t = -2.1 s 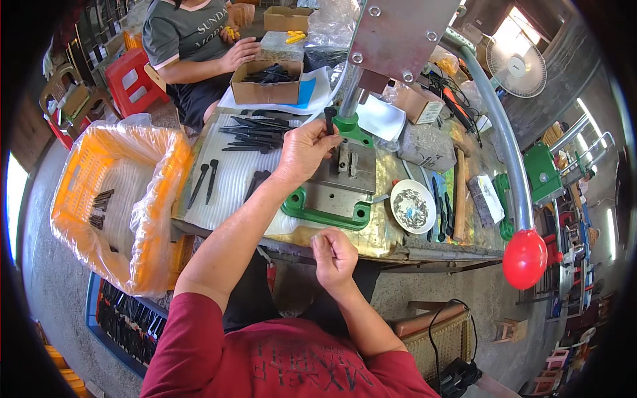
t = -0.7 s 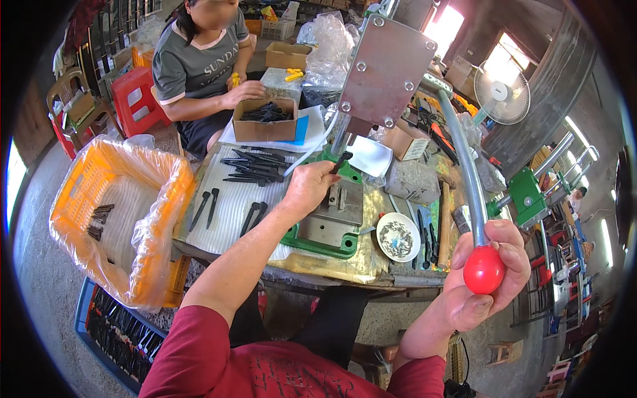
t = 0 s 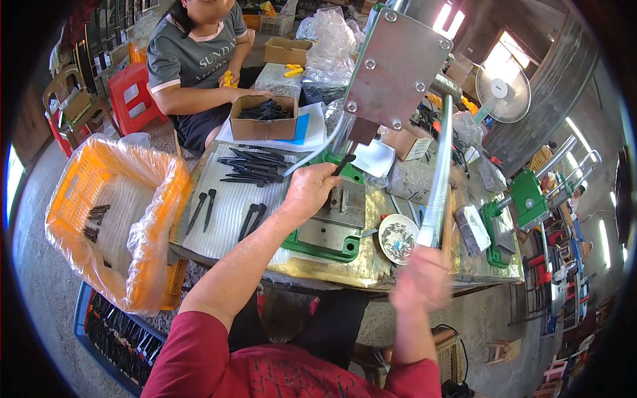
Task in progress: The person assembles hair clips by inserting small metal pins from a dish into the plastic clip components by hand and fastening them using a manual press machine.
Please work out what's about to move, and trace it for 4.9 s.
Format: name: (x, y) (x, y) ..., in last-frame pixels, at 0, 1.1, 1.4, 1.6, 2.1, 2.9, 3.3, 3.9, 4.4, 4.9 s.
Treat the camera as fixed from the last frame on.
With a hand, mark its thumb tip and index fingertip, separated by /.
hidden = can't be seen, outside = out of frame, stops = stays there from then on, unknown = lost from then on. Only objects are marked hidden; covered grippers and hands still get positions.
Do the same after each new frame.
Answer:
metal press lever with red ball knob: (439, 184) (479, 178) (477, 169) (477, 168) (478, 170) (479, 192) stops
black plastic hair clip: (336, 172) (252, 177) (245, 213) (246, 216) (243, 221) stops
black plastic hair clip: hidden hidden hidden hidden hidden (269, 224) (294, 256) (290, 258) (283, 258) (282, 261)
left hand: (343, 177)/(340, 171) (257, 189)/(248, 190) (250, 223)/(240, 218) (251, 225)/(241, 220) (243, 179)/(243, 176) (279, 231)/(280, 227) (307, 268)/(310, 260) (301, 268)/(303, 265) (295, 267)/(297, 266) (293, 270)/(295, 270)
right hand: (424, 265)/(426, 261) (515, 290)/(499, 242) (515, 287)/(500, 240) (513, 285)/(500, 239) (513, 303)/(508, 240) (349, 263)/(343, 258) (316, 277)/(314, 279) (402, 239)/(402, 236) (414, 235)/(414, 233) (401, 238)/(401, 236)

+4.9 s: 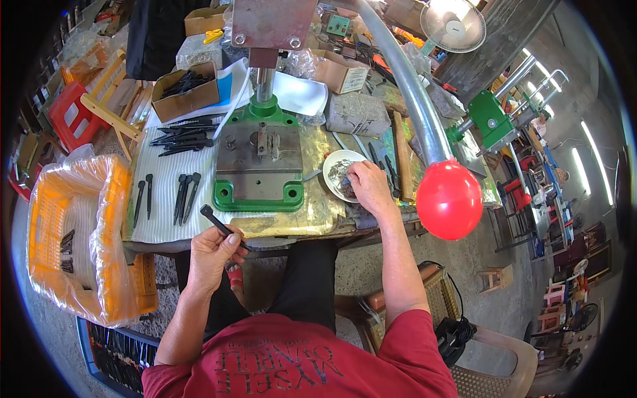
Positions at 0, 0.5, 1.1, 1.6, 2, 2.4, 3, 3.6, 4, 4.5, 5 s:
black plastic hair clip: (224, 229) (227, 231) (228, 232) (229, 231) (230, 231) (231, 215) (228, 218) (231, 217) (235, 212) (228, 150) (248, 118)
left hand: (237, 235)/(240, 235) (239, 238)/(243, 237) (240, 237)/(243, 237) (241, 238)/(245, 236) (241, 236)/(245, 236) (245, 221)/(251, 220) (235, 219)/(244, 217) (242, 223)/(248, 221) (244, 217)/(250, 214) (243, 154)/(246, 154) (253, 124)/(254, 122)
right hand: (351, 175)/(350, 174) (372, 162)/(369, 161) (362, 167)/(363, 168) (361, 162)/(362, 163) (362, 162)/(366, 156) (335, 187)/(344, 178) unknown

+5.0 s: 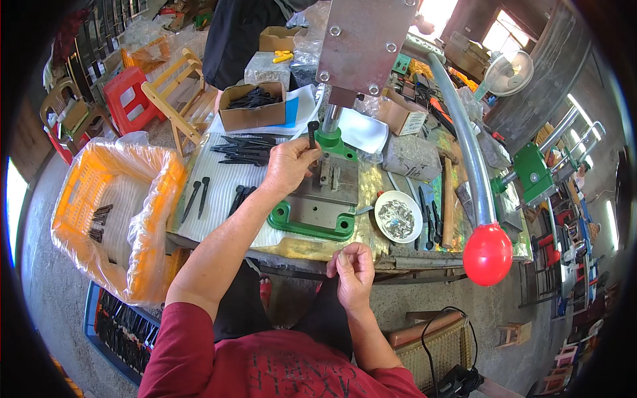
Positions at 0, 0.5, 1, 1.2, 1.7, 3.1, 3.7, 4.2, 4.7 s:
metal press lever with red ball knob: (469, 149) (469, 149) (469, 149) (469, 149) (469, 141) (426, 155) (461, 138) (466, 144) (468, 145)
black plastic hair clip: (314, 145) (315, 144) (325, 149) (325, 149) (329, 148) (332, 153) (318, 138) (290, 132) (285, 143)
left hand: (317, 152)/(319, 150) (318, 151)/(320, 149) (323, 153)/(323, 151) (324, 154)/(323, 153) (327, 155)/(326, 151) (331, 161)/(327, 157) (323, 146)/(323, 147) (302, 136)/(306, 140) (293, 147)/(301, 149)

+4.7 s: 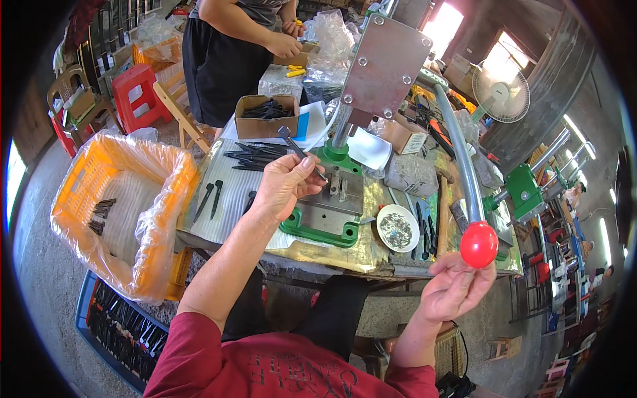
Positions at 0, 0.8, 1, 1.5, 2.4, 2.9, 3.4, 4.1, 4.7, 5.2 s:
metal press lever with red ball knob: (464, 164) (464, 164) (464, 164) (464, 164) (464, 164) (464, 163) (424, 172) (444, 161) (445, 158) (464, 159)
black plastic hair clip: (303, 154) (317, 155) (324, 157) (324, 157) (331, 161) (334, 163) (336, 163) (327, 159) (302, 149) (231, 180)
left hand: (310, 158)/(316, 161) (325, 162)/(325, 162) (327, 163)/(327, 163) (328, 163)/(328, 163) (329, 165)/(329, 162) (333, 167)/(332, 163) (335, 169)/(333, 165) (328, 162)/(328, 160) (310, 158)/(310, 156) (239, 190)/(234, 191)
right hand: (470, 274)/(486, 243) (413, 275)/(415, 261) (411, 275)/(412, 263) (409, 277)/(410, 263) (420, 270)/(425, 254) (491, 283)/(499, 214) (393, 236)/(394, 239) (458, 226)/(452, 225) (458, 238)/(454, 230) (492, 260)/(502, 207)

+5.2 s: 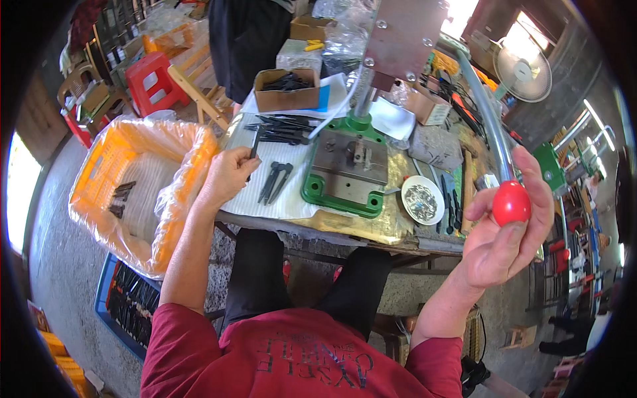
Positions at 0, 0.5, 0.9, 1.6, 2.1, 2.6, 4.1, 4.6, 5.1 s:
black plastic hair clip: (254, 151) (273, 173) (273, 172) hidden hidden hidden hidden hidden hidden
black plastic hair clip: hidden hidden hidden hidden (281, 140) (256, 134) (320, 255) stops
left hand: (261, 160)/(256, 163) (280, 190)/(273, 185) (280, 187)/(270, 182) (274, 135)/(280, 130) (277, 148)/(279, 142) (259, 138)/(259, 133) (318, 266)/(320, 262) stops
right hand: (526, 226)/(533, 172) (475, 241)/(491, 219) (428, 243)/(439, 229) (402, 243)/(407, 231) (396, 244)/(400, 233) (390, 247)/(391, 237) (433, 204)/(432, 201) (421, 205)/(422, 204) (428, 201)/(427, 198)

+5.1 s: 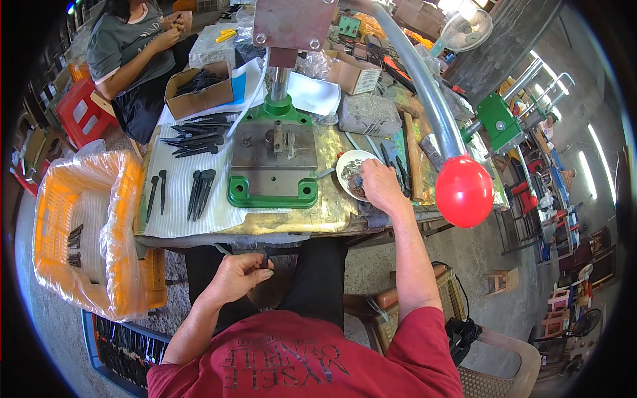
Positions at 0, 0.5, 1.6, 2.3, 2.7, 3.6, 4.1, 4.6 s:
metal press lever with red ball knob: (431, 98) (431, 98) (431, 98) (431, 98) (431, 98) (431, 98) (431, 98) (420, 87)
black plastic hair clip: (265, 262) (262, 245) (252, 223) (250, 219) (236, 181) (262, 114) (272, 114) (277, 116)
left hand: (265, 271)/(266, 269) (271, 256)/(272, 252) (259, 227)/(265, 223) (259, 224)/(262, 220) (247, 184)/(250, 180) (269, 120)/(268, 117) (273, 121)/(271, 117) (273, 123)/(273, 117)
right hand: (367, 174)/(366, 170) (366, 176)/(369, 170) (286, 243)/(295, 231) (286, 233)/(295, 218) (299, 232)/(298, 224) (310, 237)/(309, 232) (326, 232)/(324, 226) (461, 211)/(466, 167)

